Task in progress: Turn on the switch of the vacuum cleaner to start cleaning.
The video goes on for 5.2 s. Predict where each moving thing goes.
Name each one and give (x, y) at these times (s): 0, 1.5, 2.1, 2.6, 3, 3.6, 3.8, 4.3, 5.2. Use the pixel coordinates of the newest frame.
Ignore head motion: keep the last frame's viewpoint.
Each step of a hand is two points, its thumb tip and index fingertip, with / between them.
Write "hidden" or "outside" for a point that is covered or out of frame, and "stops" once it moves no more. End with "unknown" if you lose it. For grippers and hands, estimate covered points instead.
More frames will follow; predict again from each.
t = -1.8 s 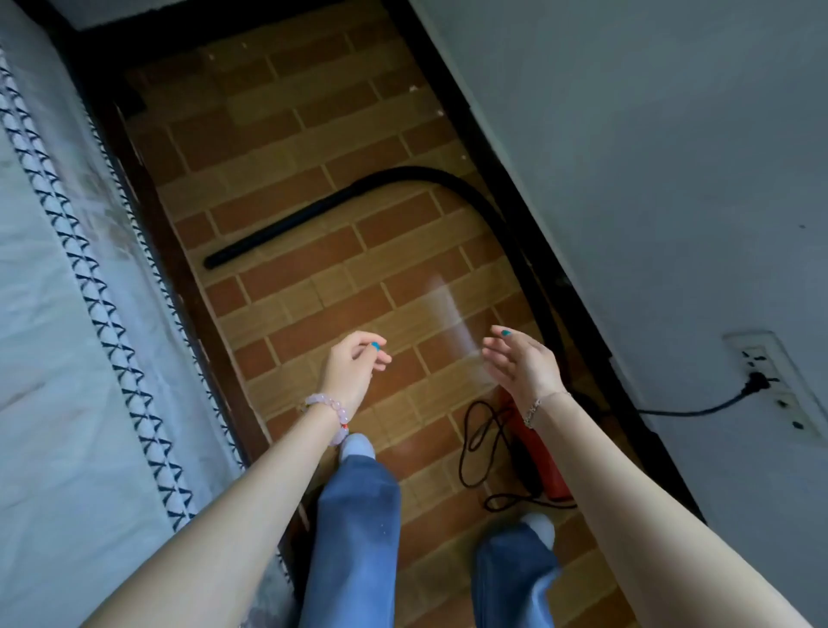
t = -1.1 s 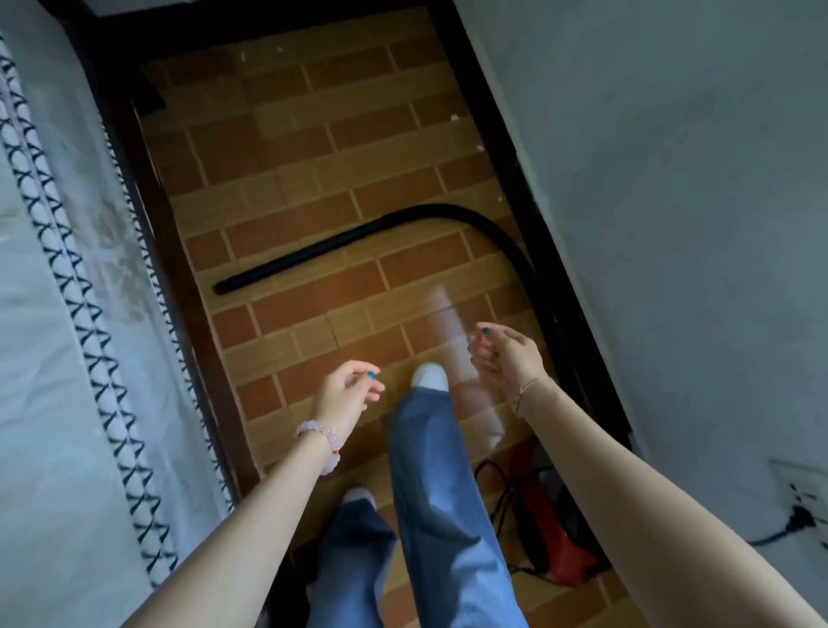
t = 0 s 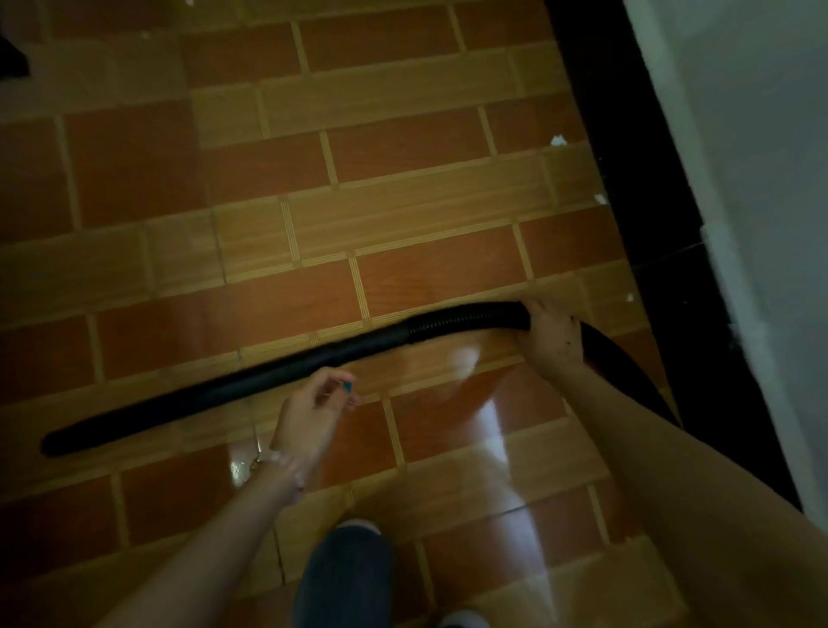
black vacuum hose with nozzle: (453, 319) hidden hidden hidden hidden hidden hidden outside outside

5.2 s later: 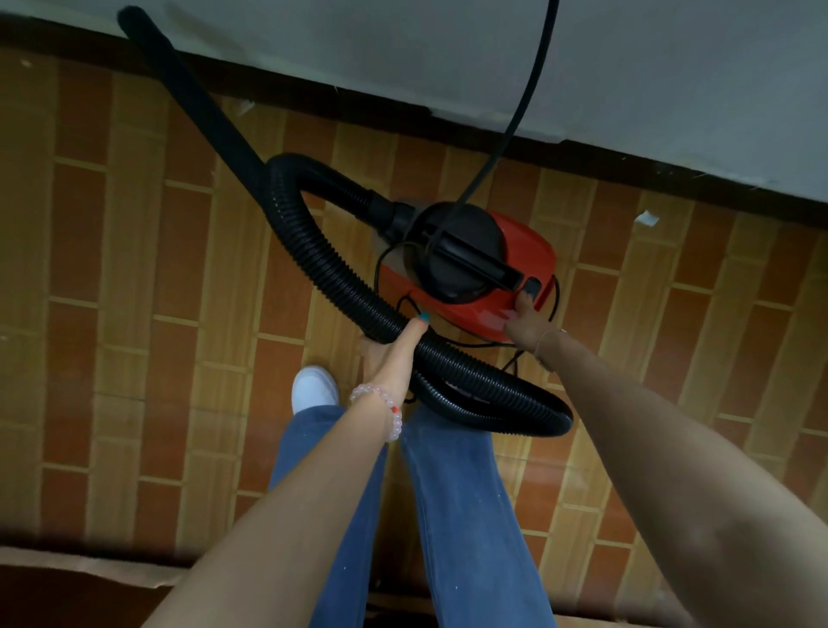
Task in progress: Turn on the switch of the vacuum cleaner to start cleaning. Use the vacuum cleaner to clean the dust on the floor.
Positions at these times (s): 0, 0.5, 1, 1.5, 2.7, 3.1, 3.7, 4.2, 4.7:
black vacuum hose with nozzle: (382, 321) (369, 331) (376, 533) (327, 613) outside outside outside outside outside
left hand: (431, 319)/(418, 333) (425, 333)/(405, 340) (265, 320)/(322, 350) (119, 465)/(137, 467) outside outside outside outside outside
right hand: (499, 318)/(524, 289) (514, 331)/(515, 295) (314, 337)/(240, 320) outside outside outside outside outside outside

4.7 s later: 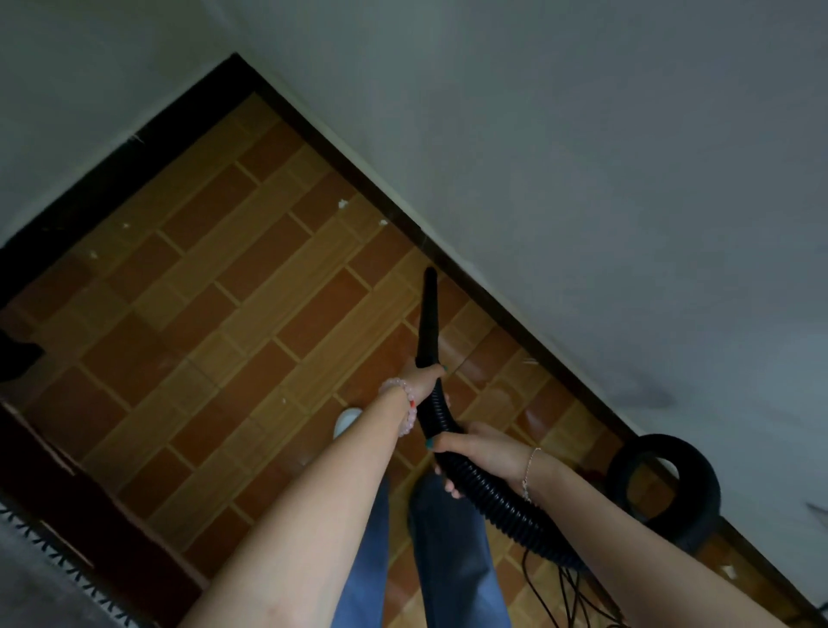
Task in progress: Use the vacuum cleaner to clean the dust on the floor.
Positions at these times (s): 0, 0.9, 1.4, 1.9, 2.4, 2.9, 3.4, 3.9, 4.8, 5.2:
black vacuum hose with nozzle: (492, 499) (470, 443) (445, 404) (413, 357) (359, 384) (428, 459) (353, 446) (198, 395) (151, 342) (153, 327)
left hand: (443, 366)/(427, 366) (413, 323)/(400, 323) (383, 305)/(369, 304) (363, 273)/(343, 273) (315, 348)/(319, 362) (333, 411)/(349, 430) (262, 402)/(265, 424) (134, 332)/(144, 348) (126, 295)/(127, 312) (141, 278)/(147, 296)
right hand: (423, 448)/(426, 452) (398, 382)/(407, 394) (376, 343)/(384, 359) (346, 308)/(361, 320) (343, 405)/(352, 395) (347, 484)/(355, 461) (262, 467)/(277, 449) (102, 376)/(131, 381) (80, 336)/(110, 346) (90, 317)/(118, 333)

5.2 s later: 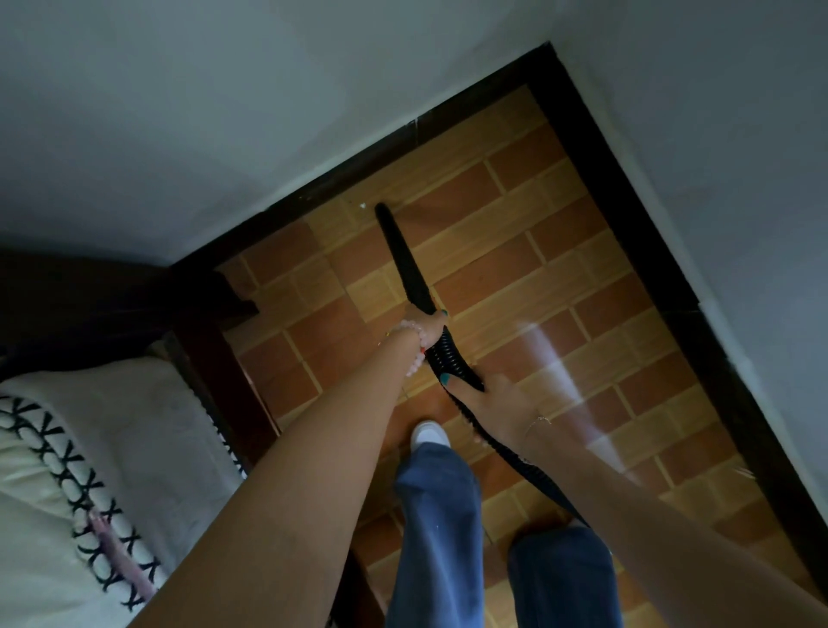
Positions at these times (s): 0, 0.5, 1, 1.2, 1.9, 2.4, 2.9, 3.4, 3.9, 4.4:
black vacuum hose with nozzle: (466, 382) (472, 380) (474, 446) (514, 519) outside outside outside outside outside outside
left hand: (441, 310)/(425, 320) (434, 319)/(433, 336) (450, 338)/(434, 348) (489, 368)/(469, 372) (677, 598)/(610, 557) outside outside/(747, 625) outside/(753, 617) outside outside
right hand: (443, 376)/(453, 393) (449, 374)/(461, 394) (445, 408)/(456, 436) (470, 446)/(481, 485) outside outside outside outside outside outside

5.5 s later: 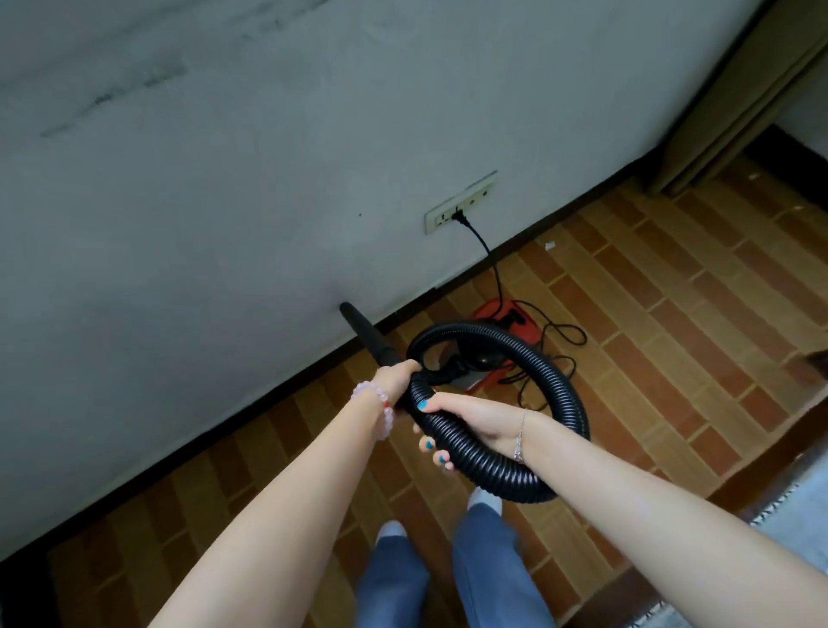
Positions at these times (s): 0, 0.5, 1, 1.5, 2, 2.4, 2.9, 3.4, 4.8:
black vacuum hose with nozzle: (505, 479) (538, 467) (560, 481) (566, 496) (575, 430) (581, 352) (617, 291) (667, 234) (640, 281)
left hand: (423, 367)/(411, 380) (470, 331)/(452, 339) (491, 342)/(478, 330) (500, 346)/(488, 334) (560, 297)/(532, 281) (579, 245)/(560, 242) (577, 221)/(575, 232) (689, 243)/(666, 251) (661, 280)/(646, 282)
right hand: (415, 410)/(420, 432) (468, 364)/(466, 376) (494, 398)/(495, 405) (493, 415)/(499, 424) (534, 348)/(533, 353) (559, 267)/(559, 268) (591, 230)/(596, 234) (650, 194)/(656, 198) (617, 247)/(617, 252)

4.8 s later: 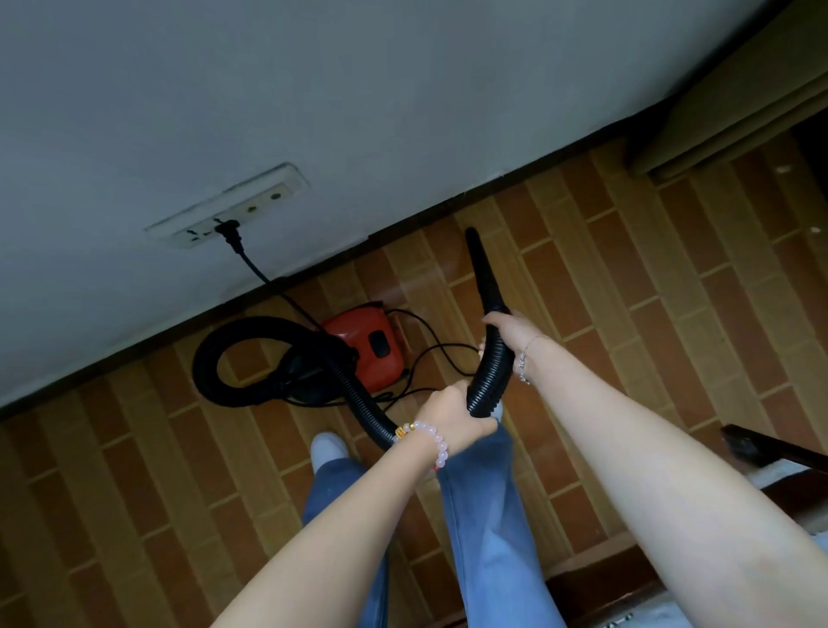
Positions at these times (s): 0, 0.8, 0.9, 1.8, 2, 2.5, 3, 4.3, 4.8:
black vacuum hose with nozzle: (483, 395) (439, 460) (426, 489) (365, 538) (365, 527) (366, 512) (402, 510) (411, 541) (412, 518)
red canister vacuum cleaner: (347, 359) (347, 359) (347, 359) (347, 359) (347, 359) (335, 369) (333, 400) (340, 401) (343, 402)
left hand: (494, 420)/(480, 409) (445, 495)/(432, 477) (432, 525)/(419, 501) (292, 413)/(290, 374) (295, 399)/(293, 364) (294, 391)/(293, 371) (317, 474)/(309, 444) (319, 469)/(334, 431) (309, 432)/(341, 412)
right hand: (480, 320)/(490, 317) (462, 352)/(457, 376) (459, 378)/(452, 408) (426, 428)/(428, 426) (429, 425)/(435, 419) (434, 415)/(442, 409) (468, 410)/(470, 412) (490, 474)/(495, 473) (481, 469)/(499, 454)

